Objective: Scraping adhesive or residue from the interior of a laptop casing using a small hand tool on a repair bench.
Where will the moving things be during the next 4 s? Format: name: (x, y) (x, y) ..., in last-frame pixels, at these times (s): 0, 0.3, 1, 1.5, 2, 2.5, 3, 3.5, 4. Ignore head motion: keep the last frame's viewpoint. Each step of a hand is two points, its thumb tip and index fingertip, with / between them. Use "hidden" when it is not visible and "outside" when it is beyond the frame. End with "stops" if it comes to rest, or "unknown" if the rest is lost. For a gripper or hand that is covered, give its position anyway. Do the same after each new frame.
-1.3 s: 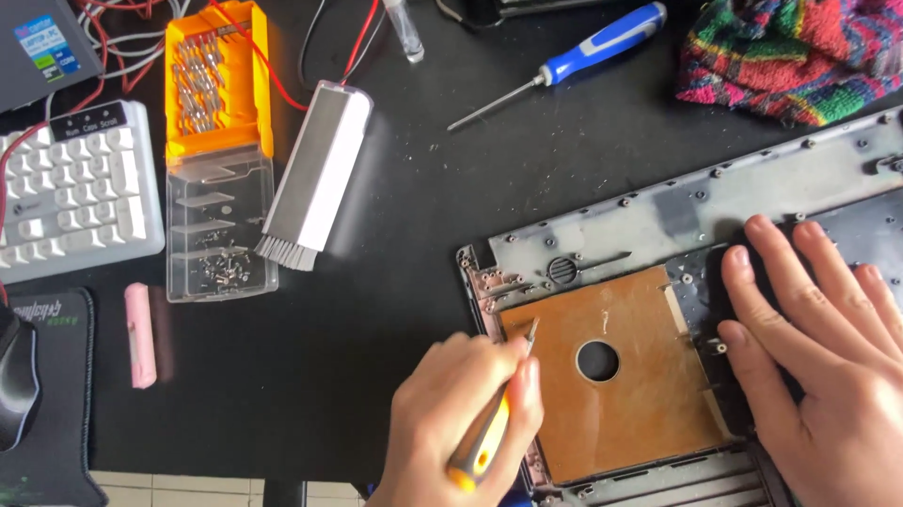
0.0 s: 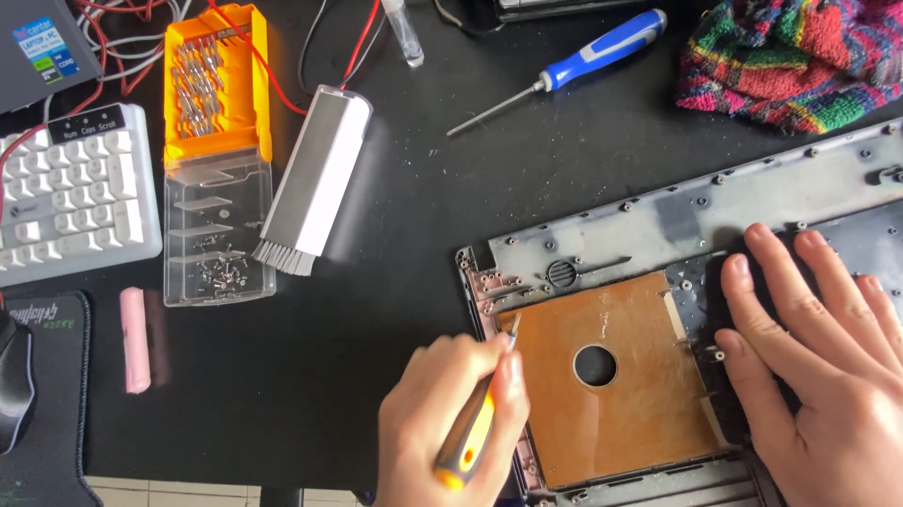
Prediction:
yellow and black precision screwdriver: (478, 411) (477, 418) (496, 446) (495, 452) (492, 438) (499, 434) (487, 429) (485, 420) (481, 423)
left hand: (505, 367)/(512, 369) (497, 373)/(507, 381) (514, 402)/(519, 398) (514, 413)/(519, 415) (514, 395)/(521, 403) (512, 416)/(520, 384) (496, 408)/(508, 376) (494, 411)/(511, 377) (485, 407)/(499, 372)
right hand: (734, 329)/(727, 268) (730, 331)/(725, 270) (734, 329)/(730, 269) (736, 331)/(730, 269) (738, 332)/(728, 269) (739, 334)/(728, 264) (734, 334)/(724, 257) (729, 327)/(720, 252) (751, 317)/(745, 251)

